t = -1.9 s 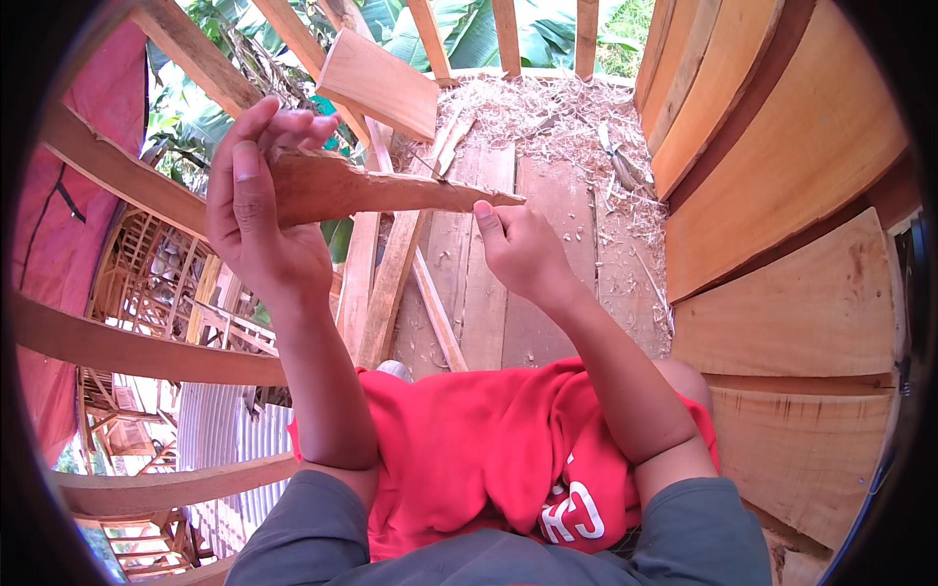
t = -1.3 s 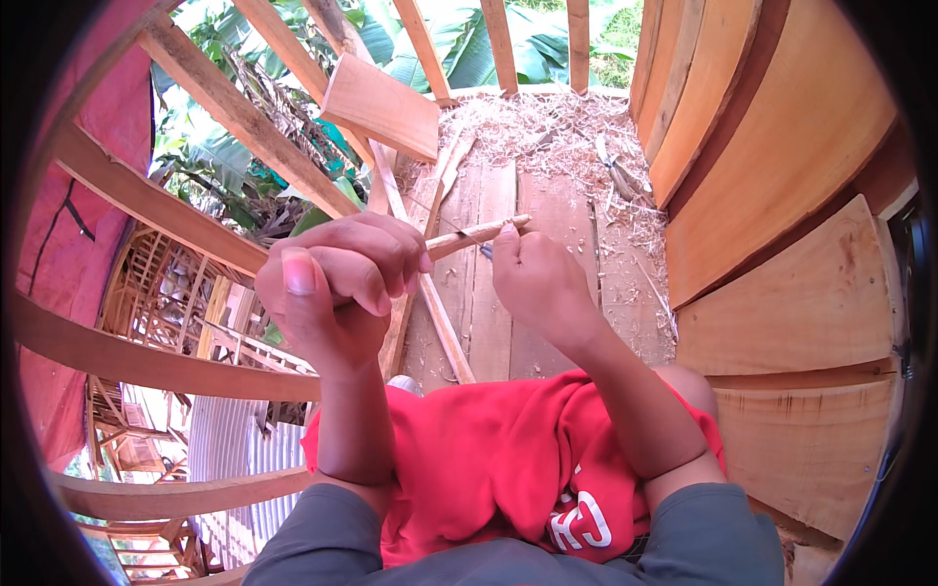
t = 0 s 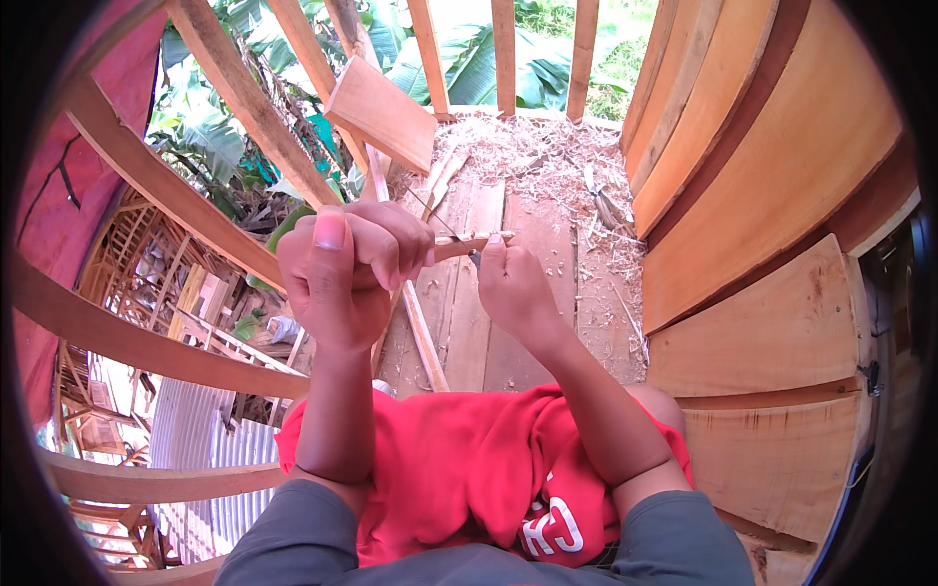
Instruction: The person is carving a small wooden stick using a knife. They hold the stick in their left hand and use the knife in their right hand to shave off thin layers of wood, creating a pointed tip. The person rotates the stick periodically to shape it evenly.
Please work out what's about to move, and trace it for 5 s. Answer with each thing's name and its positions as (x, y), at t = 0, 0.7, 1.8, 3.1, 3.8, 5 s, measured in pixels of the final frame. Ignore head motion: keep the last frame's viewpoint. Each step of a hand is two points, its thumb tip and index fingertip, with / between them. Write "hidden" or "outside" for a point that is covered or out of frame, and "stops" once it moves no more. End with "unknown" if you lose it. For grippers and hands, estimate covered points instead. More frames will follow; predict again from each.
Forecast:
tapered wooden stick: (435, 251) (380, 250) (405, 255) (424, 244) (440, 240) (398, 228)
carving knife with dark handle: (471, 252) (488, 233) (471, 245) (484, 230) (507, 235) (496, 234)
left hand: (313, 216)/(389, 281) (309, 186)/(372, 241) (318, 203)/(380, 267) (301, 212)/(378, 276) (314, 208)/(379, 279) (275, 198)/(334, 276)
right hand: (494, 236)/(490, 278) (506, 232)/(505, 264) (496, 223)/(498, 256) (508, 226)/(506, 257) (519, 234)/(517, 260) (502, 236)/(504, 264)

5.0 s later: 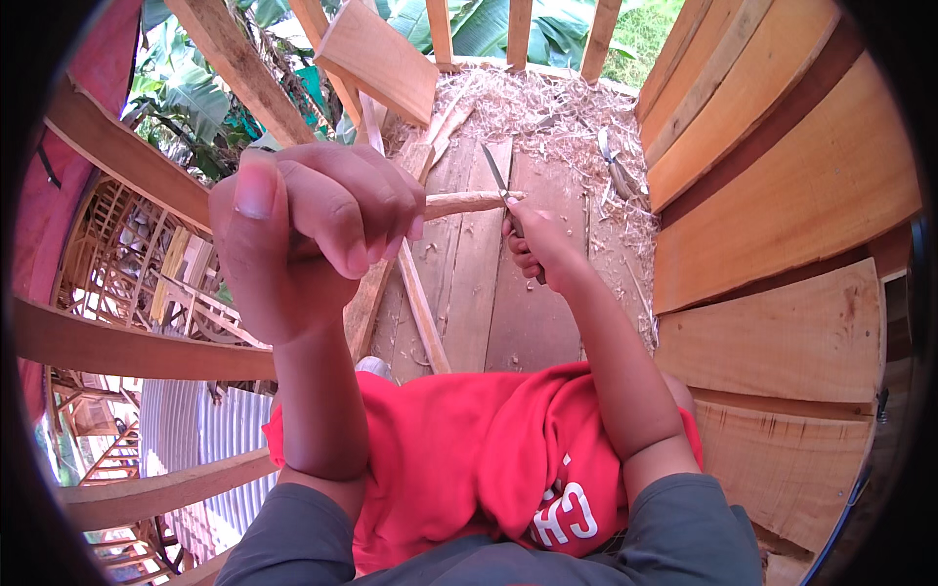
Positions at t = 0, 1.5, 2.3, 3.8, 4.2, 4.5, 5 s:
tapered wooden stick: (429, 207) (411, 205) (428, 208) (411, 197) (397, 201) (410, 206) (409, 205)
left hand: (236, 163)/(331, 278) (225, 158)/(305, 248) (244, 157)/(316, 262) (227, 139)/(299, 213) (234, 145)/(314, 221) (254, 153)/(341, 236) (258, 149)/(356, 228)
right hand: (514, 202)/(515, 232) (524, 193)/(520, 212) (515, 216)/(523, 226) (495, 212)/(506, 221) stops

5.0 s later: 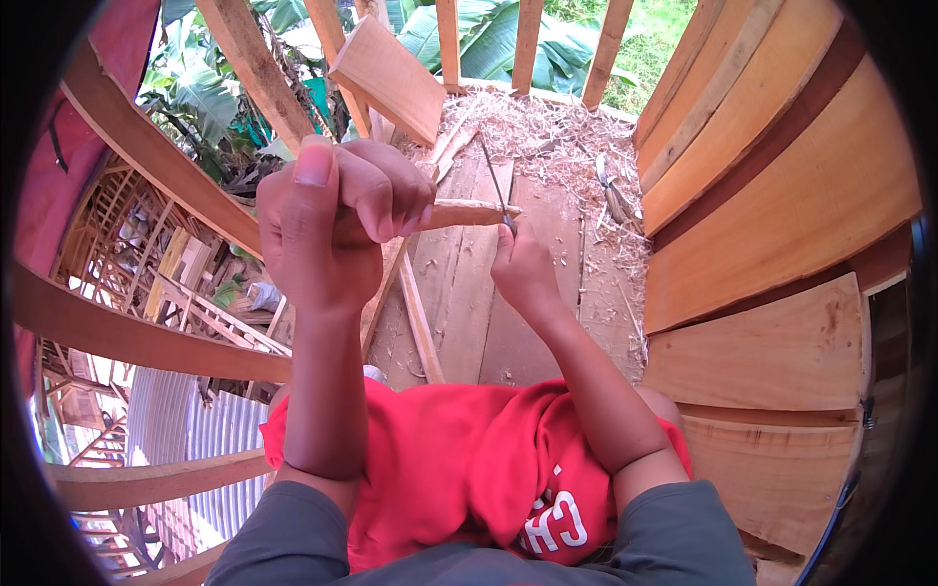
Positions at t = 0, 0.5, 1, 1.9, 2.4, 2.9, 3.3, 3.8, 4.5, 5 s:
tapered wooden stick: (432, 214) (422, 211) (445, 210) (438, 211) (427, 206) (439, 208) (454, 211) (453, 212) (438, 216) (464, 218)
carving knife with dark handle: (506, 215) (499, 215) (512, 217) (510, 207) (507, 212) (509, 216) (509, 217) (551, 206) (526, 225) (527, 222)
left hand: (304, 152)/(383, 231) (284, 144)/(361, 213) (301, 144)/(384, 220) (311, 153)/(391, 228) (306, 149)/(375, 222) (312, 151)/(379, 224) (321, 150)/(400, 226) (315, 155)/(386, 233) (290, 154)/(371, 230) (316, 164)/(395, 247)
right hand: (505, 231)/(512, 237) (503, 230)/(513, 238) (509, 226)/(519, 231) (501, 227)/(509, 231) (504, 228)/(513, 229) (505, 229)/(515, 232) (504, 230)/(513, 234) (542, 215)/(546, 224) (528, 224)/(524, 245) (524, 212)/(533, 250)

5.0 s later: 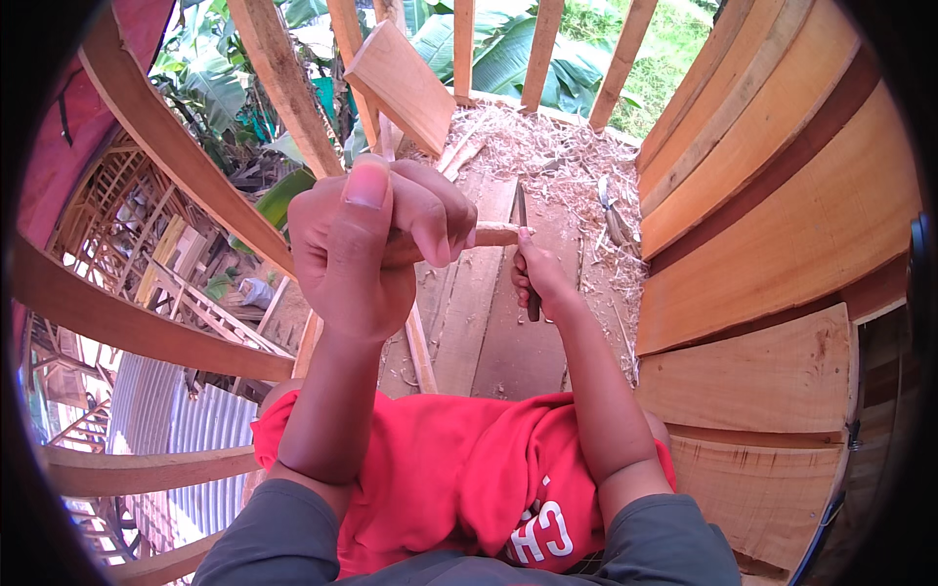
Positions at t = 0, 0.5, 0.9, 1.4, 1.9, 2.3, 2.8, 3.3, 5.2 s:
tapered wooden stick: (478, 234) (492, 238) (464, 233) (366, 261) (230, 229) (219, 235) (220, 235) (212, 238) hidden
carving knife with dark handle: (525, 239) (528, 248) (551, 208) (564, 234) (517, 279) (510, 267) (543, 251) (532, 271) (606, 284)
left hand: (339, 170)/(408, 257) (356, 178)/(426, 269) (334, 160)/(413, 250) (111, 243)/(193, 338) (48, 355)/(60, 366) (58, 336)/(69, 320) (42, 299)/(67, 300) (39, 300)/(63, 294) unknown
right hand: (522, 228)/(529, 267) (526, 230)/(537, 267) (549, 215)/(565, 252) (556, 246)/(556, 253) (526, 299)/(521, 287) (509, 287)/(512, 275) (539, 276)/(540, 262) (542, 285)/(537, 272) (620, 300)/(614, 285)

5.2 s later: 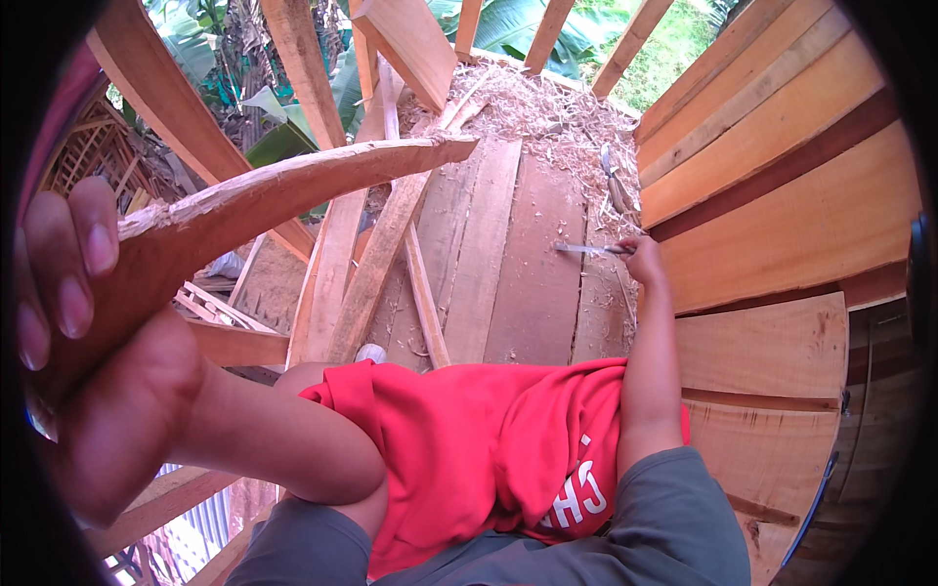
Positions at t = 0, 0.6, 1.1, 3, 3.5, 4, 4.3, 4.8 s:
tapered wooden stick: hidden (245, 210) (231, 205) (153, 321) (601, 368) (671, 352) (668, 345) (549, 296)
carving knife with dark handle: (604, 251) (558, 281) (512, 249) (575, 195) (564, 226) (560, 245) (564, 248) (532, 244)
right hand: (618, 266)/(612, 252) (581, 272)/(573, 261) (534, 257)/(530, 243) (576, 209)/(578, 205) (558, 243)/(552, 252) (581, 243)/(565, 270) (580, 242)/(569, 272) (560, 240)/(552, 266)

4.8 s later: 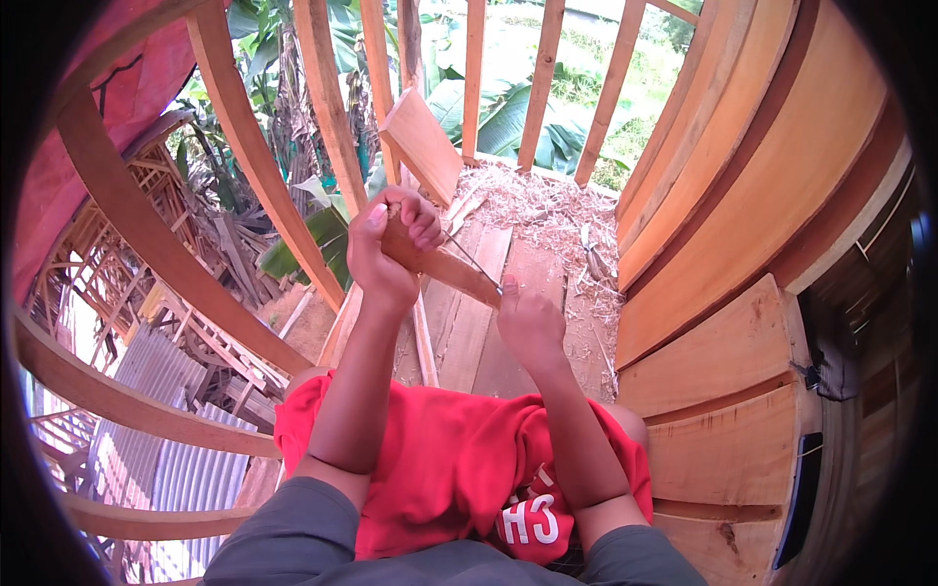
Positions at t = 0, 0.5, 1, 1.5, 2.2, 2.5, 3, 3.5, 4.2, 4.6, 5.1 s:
tapered wooden stick: (444, 268) (466, 280) (465, 287) (475, 275) (465, 279) (463, 272) (475, 266) (514, 279) (498, 303) (484, 292) (454, 255)
carving knife with dark handle: (497, 289) (519, 297) (515, 297) (527, 294) (512, 297) (504, 295) (518, 293) hidden hidden hidden (510, 282)
left hand: (382, 205)/(407, 220) (421, 221)/(445, 246) (433, 236)/(460, 257) (425, 218)/(455, 243) (419, 224)/(436, 246) (404, 217)/(428, 239) (411, 191)/(427, 211) (508, 189)/(516, 210) (504, 196)/(509, 216) (465, 203)/(479, 226) (395, 196)/(420, 214)
right hand: (514, 282)/(517, 308) (528, 289)/(519, 315) (533, 283)/(530, 306) (541, 289)/(538, 310) (535, 290)/(535, 308) (528, 289)/(524, 309) (533, 291)/(528, 315) (539, 284)/(532, 311) (539, 275)/(532, 298) (538, 290)/(535, 317) (518, 285)/(515, 312)

